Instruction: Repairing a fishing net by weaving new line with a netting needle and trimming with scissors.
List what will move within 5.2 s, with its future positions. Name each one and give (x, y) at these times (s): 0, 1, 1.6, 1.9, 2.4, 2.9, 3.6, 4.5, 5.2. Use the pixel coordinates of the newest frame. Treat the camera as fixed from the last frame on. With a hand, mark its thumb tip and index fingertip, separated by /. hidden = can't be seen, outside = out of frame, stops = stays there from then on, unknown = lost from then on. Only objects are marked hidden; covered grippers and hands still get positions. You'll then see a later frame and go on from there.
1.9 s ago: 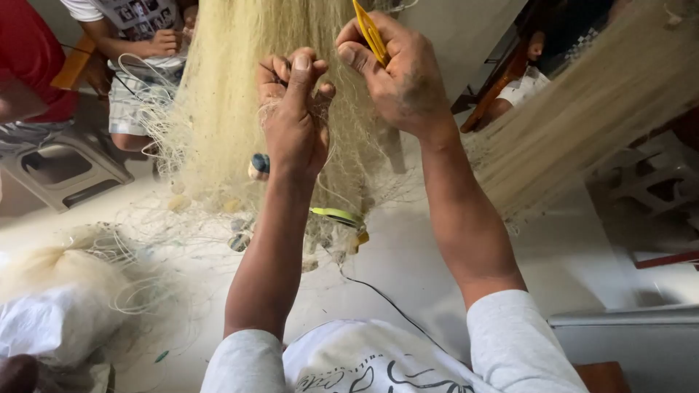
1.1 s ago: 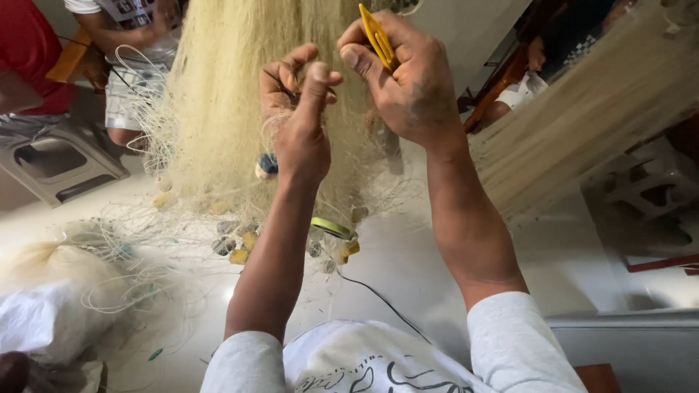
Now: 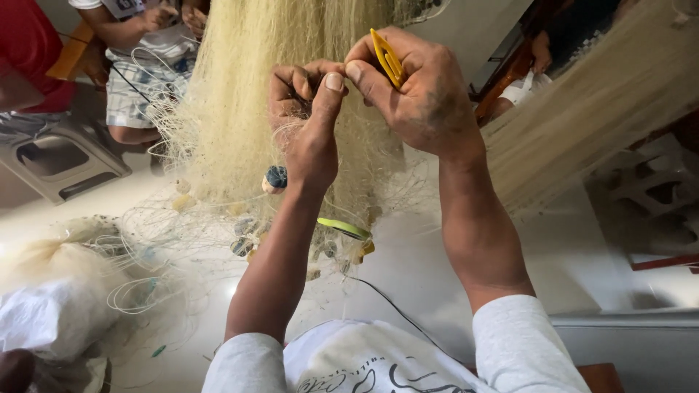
yellow netting needle: (388, 61) (321, 47) (359, 160) (380, 77) (364, 79) (355, 70) (354, 44) (513, 84) (367, 77)
left hand: (332, 80)/(307, 94) (338, 73)/(303, 83) (340, 64)/(306, 78) (334, 59)/(302, 71) (325, 52)/(295, 70) (319, 55)/(291, 73) (324, 56)/(294, 69) (329, 53)/(298, 68) (331, 62)/(299, 76)
right hand: (351, 59)/(360, 81) (335, 32)/(313, 21) (344, 179)/(343, 163) (393, 88)/(383, 78) (375, 83)/(366, 84) (368, 73)/(357, 74) (368, 48)/(362, 39) (534, 90)/(530, 68) (352, 80)/(362, 106)

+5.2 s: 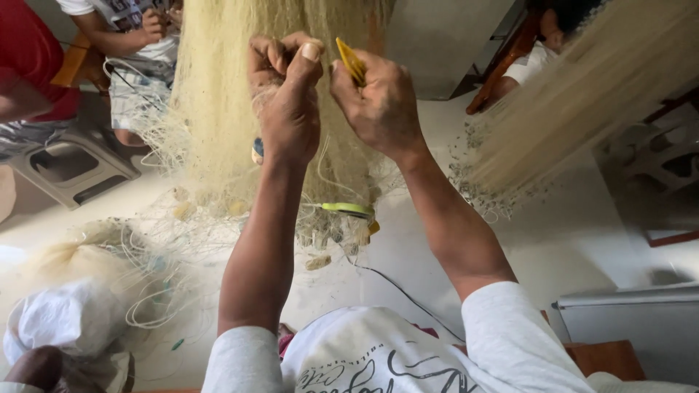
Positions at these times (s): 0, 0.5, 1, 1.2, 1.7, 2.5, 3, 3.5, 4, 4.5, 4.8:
yellow netting needle: (352, 63) (435, 105) (340, 47) (354, 25) (313, 34) (482, 71) outside outside (337, 38) (327, 43) (308, 40)
pale yellow fishing net: (277, 114) (260, 109) (257, 107) (258, 104) (259, 103) (269, 111) (267, 112) (266, 109) (259, 107) stops
left hand: (311, 49)/(280, 66) (270, 52)/(259, 56) (256, 58)/(257, 45) (264, 45)/(266, 44) (240, 43)/(281, 49) (307, 63)/(286, 64) (304, 49)/(278, 62) (299, 50)/(268, 62) (269, 47)/(264, 59) (267, 40)/(271, 51) (265, 49)/(300, 29)
right hand: (336, 67)/(348, 93) (441, 108)/(416, 64) (365, 57)/(348, 32) (330, 19)/(331, 4) (309, 31)/outside (497, 93)/(490, 71) outside (539, 108)/(511, 66) (355, 40)/(344, 18) (328, 41)/(327, 26) (324, 34)/(311, 2)

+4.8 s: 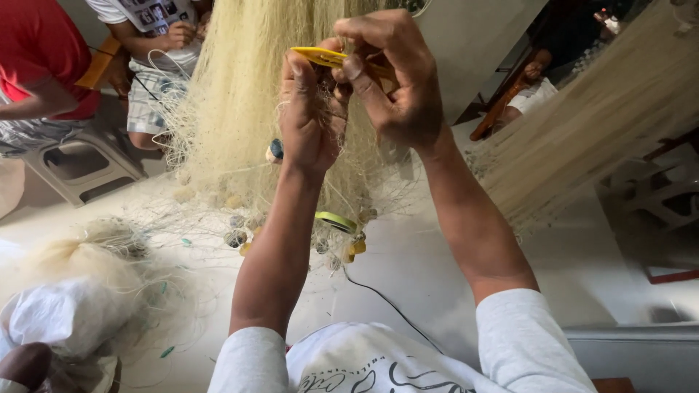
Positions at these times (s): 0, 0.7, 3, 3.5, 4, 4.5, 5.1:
yellow netting needle: (336, 60) (372, 53) hidden hidden (315, 39) (368, 208) (368, 54)
left hand: (295, 66)/(328, 50) (311, 56)/(304, 71) (298, 63)/(282, 70) (312, 71)/(304, 79) (330, 83)/(309, 83) (352, 83)/(296, 86) (340, 88)/(298, 82)
right hand: (351, 56)/(343, 27) (386, 48)/(379, 15) unknown

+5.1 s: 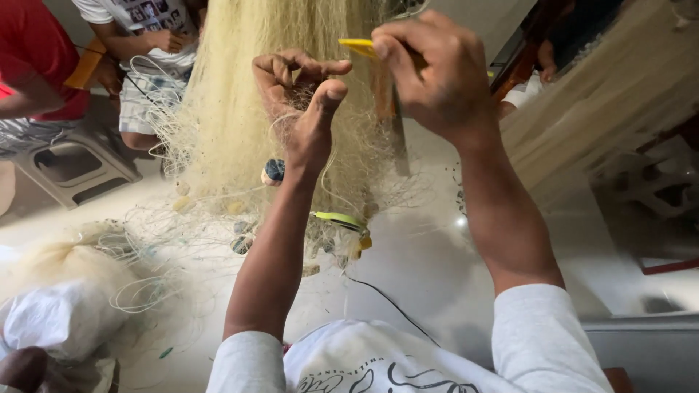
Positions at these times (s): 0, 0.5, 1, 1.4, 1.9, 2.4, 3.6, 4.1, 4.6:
yellow netting needle: (366, 47) (345, 37) (496, 19) (403, 187) (333, 214) (369, 233) (389, 8) (449, 21) (529, 37)
pale yellow fishing net: (284, 116) (277, 114) (273, 117) (288, 117) (284, 123) (289, 122) (273, 113) (281, 114) (298, 116)
left hand: (339, 82)/(296, 76) (280, 56)/(311, 58) (303, 59)/(289, 76) (310, 62)/(299, 76) (295, 60)/(279, 80) (315, 64)/(277, 77) (296, 7)/(280, 27) (314, 19)/(303, 45) (343, 39)/(301, 47)
right hand: (381, 40)/(377, 37) (345, 27)/(349, 31) (486, 38)/(502, 12) (388, 185)/(381, 166) (335, 202)/(315, 183) (350, 218)/(333, 204) (371, 0)/outside unknown

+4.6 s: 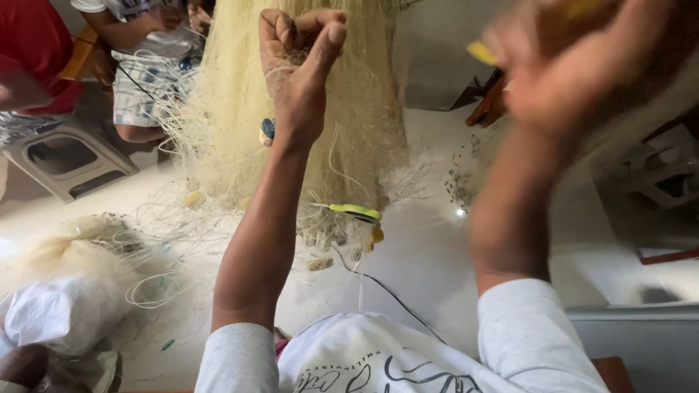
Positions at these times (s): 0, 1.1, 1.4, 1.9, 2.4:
yellow netting needle: (535, 27) (466, 181) (448, 172) (442, 111) (364, 29)
pale yellow fishing net: (291, 111) (284, 111) (281, 108) (273, 108) (275, 107)
left hand: (336, 29)/(293, 37) (328, 35)/(331, 18) (282, 34)/(295, 31) (239, 28)/(243, 27) (279, 44)/(283, 41)
right hand: outside/(568, 23) (426, 175)/(415, 163) (416, 169)/(408, 157) (433, 139)/(417, 94) (373, 4)/outside

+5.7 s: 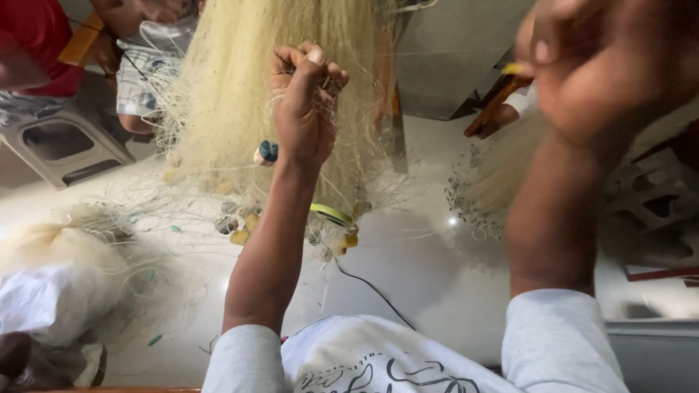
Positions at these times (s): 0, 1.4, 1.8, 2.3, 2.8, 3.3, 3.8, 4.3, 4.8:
yellow netting needle: (516, 69) hidden hidden (419, 7) (399, 32) (336, 37) (595, 82) (451, 239) (412, 192)
pale yellow fishing net: (277, 111) (303, 111) (308, 113) (303, 114) (287, 111) (286, 109) (296, 112) (312, 115) (307, 119)
left hand: (319, 60)/(303, 71) (337, 54)/(314, 60) (352, 64)/(322, 68) (304, 57)/(323, 60) (293, 43)/(307, 49) (322, 50)/(340, 53) (326, 44)/(327, 55) (360, 51)/(328, 66) (328, 60)/(328, 67)
right hand: outside/(557, 26) (428, 95)/(419, 94) (407, 71)/(391, 64) (441, 13)/(441, 45) (387, 20)/(384, 25) (333, 48)/(329, 25) (550, 108)/(554, 93) (424, 225)/(416, 222) (442, 191)/(404, 146)

